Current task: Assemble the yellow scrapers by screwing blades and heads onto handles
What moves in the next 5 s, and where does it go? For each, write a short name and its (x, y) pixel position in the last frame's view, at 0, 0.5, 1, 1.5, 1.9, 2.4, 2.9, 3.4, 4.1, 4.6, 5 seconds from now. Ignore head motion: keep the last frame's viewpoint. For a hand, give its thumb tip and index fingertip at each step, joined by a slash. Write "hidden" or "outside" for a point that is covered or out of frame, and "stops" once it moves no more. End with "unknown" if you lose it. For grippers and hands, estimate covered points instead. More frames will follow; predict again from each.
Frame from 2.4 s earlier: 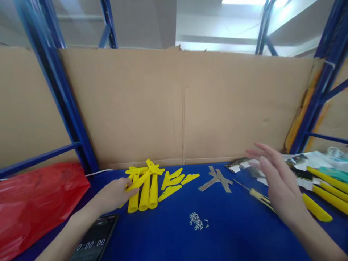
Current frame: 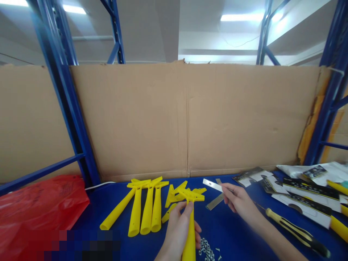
yellow scraper handle: (190, 226) (189, 222) (188, 218) (191, 221) (196, 223) (201, 226) (200, 227) (203, 227) (205, 226) (206, 222) (207, 221)
flat metal scraper blade: (213, 185) (205, 189) (201, 184) (199, 188) (197, 188) (193, 191) (194, 192) (194, 192) (195, 191) (189, 183) (190, 182)
left hand: (193, 197)/(194, 205) (192, 189)/(193, 199) (193, 189)/(188, 192) (198, 193)/(192, 192) (201, 193)/(196, 193) (201, 191)/(200, 198) (190, 185)/(192, 195) (191, 190)/(192, 192) (188, 191)/(189, 192) (181, 187)/(181, 187) (182, 185)/(184, 188)
right hand: (218, 186)/(214, 188) (214, 189)/(211, 190) (207, 182)/(208, 189) (205, 185)/(206, 192) (203, 186)/(202, 190) (200, 188)/(199, 191) (200, 188)/(198, 190) (202, 189)/(201, 189) (204, 189)/(203, 190) (196, 193)/(196, 200) (193, 200)/(195, 204)

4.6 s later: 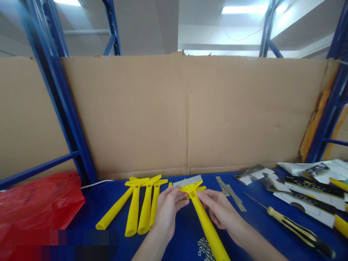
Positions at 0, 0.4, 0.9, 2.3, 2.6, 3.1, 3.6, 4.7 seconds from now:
yellow scraper handle: (205, 221) (207, 220) (214, 212) (214, 214) (214, 214) (214, 215) (213, 217) (212, 218)
flat metal scraper blade: (189, 181) (190, 180) (199, 173) (198, 175) (198, 175) (196, 177) stops
yellow scraper head plate: (165, 214) (165, 214) (165, 214) (178, 187) (177, 186) (174, 182) (175, 180) (190, 181)
left hand: (180, 186)/(180, 186) (181, 183)/(183, 186) (196, 204)/(197, 211) (172, 198)/(180, 187) (176, 186)/(177, 182) (176, 184)/(173, 178) (177, 182)/(173, 178) (178, 182)/(179, 181)
right hand: (195, 191)/(196, 198) (192, 198)/(194, 203) (202, 189)/(204, 195) (201, 190)/(202, 197) (201, 189)/(203, 198) (200, 193)/(203, 200) (199, 194)/(199, 201) (198, 197)/(199, 202)

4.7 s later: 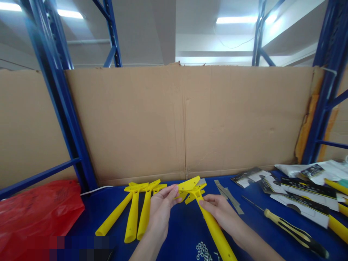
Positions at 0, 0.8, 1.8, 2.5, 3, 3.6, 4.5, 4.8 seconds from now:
left hand: (177, 187)/(178, 185) (184, 186)/(179, 185) (193, 246)/(198, 244) (194, 215)/(194, 219) (180, 190)/(182, 193) (181, 191)/(183, 193) (181, 196)/(186, 190) (179, 196)/(186, 191)
right hand: (197, 201)/(198, 207) (195, 202)/(198, 209) (195, 202)/(201, 209) (196, 201)/(200, 209) (194, 207)/(196, 213) (193, 208)/(195, 214) (196, 200)/(199, 209) (198, 200)/(200, 208)

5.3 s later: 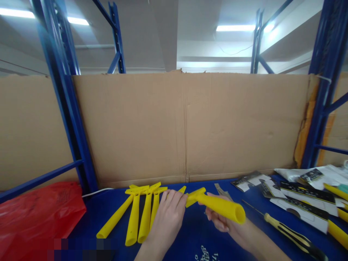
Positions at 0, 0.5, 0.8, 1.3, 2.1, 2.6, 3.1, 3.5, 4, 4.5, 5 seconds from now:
yellow scraper handle: (215, 204) (184, 174) (178, 177) (175, 177) (182, 179) (183, 179) (180, 181) (177, 180) (176, 180) (178, 179) (179, 178)
flat metal scraper blade: (191, 193) (192, 200) (192, 204) (192, 203) (200, 214) (201, 212) (201, 210) (198, 207) stops
yellow and black screwdriver: (283, 228) (283, 228) (283, 228) (283, 228) (283, 228) (283, 228) hidden hidden hidden (231, 220) (222, 222)
left hand: (182, 202)/(188, 197) (188, 203)/(190, 202) (187, 203)/(189, 204) (188, 204)/(189, 203) (201, 214)/(199, 212) (201, 216)/(199, 216) (199, 215)/(196, 216) (195, 212)/(194, 212) (190, 209)/(191, 209) (192, 210)/(190, 211) (191, 211)/(192, 212)
right hand: (208, 193)/(200, 203) (202, 217)/(200, 215) (226, 258)/(215, 254) (214, 244)/(213, 249) (195, 209)/(198, 215) (197, 210)/(197, 216) (200, 205)/(203, 213) (234, 195)/(233, 196) unknown

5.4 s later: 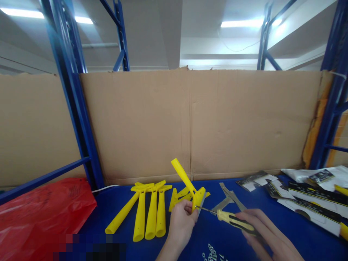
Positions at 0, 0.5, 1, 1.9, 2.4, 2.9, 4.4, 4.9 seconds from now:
yellow scraper handle: (184, 177) (184, 176) (180, 176) (176, 178) (176, 177) hidden hidden hidden
flat metal scraper blade: (201, 205) (201, 203) (198, 202) (195, 199) (195, 199) hidden hidden hidden
yellow and black screwdriver: (232, 220) (227, 209) (225, 205) (223, 211) (223, 214) (222, 214) (224, 215) (223, 212)
left hand: (199, 209)/(196, 211) (196, 209)/(196, 211) (194, 206)/(195, 207) (189, 204)/(192, 204) (189, 204)/(191, 205) unknown
right hand: (245, 227)/(234, 214) (236, 213)/(225, 197) (230, 202)/(226, 194) (233, 214)/(227, 198) (232, 211)/(228, 195) (233, 212)/(230, 189) (233, 211)/(229, 193) (232, 211)/(230, 202)

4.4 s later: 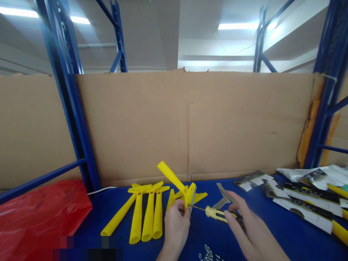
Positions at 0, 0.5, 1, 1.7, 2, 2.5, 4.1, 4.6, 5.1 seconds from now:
right hand: (230, 212)/(226, 193) (229, 211)/(227, 203) (231, 211)/(227, 199) (232, 209)/(229, 194) (232, 209)/(228, 191) (232, 208)/(227, 197) (226, 214)/(222, 218) (225, 217)/(220, 218) (225, 214)/(220, 213)

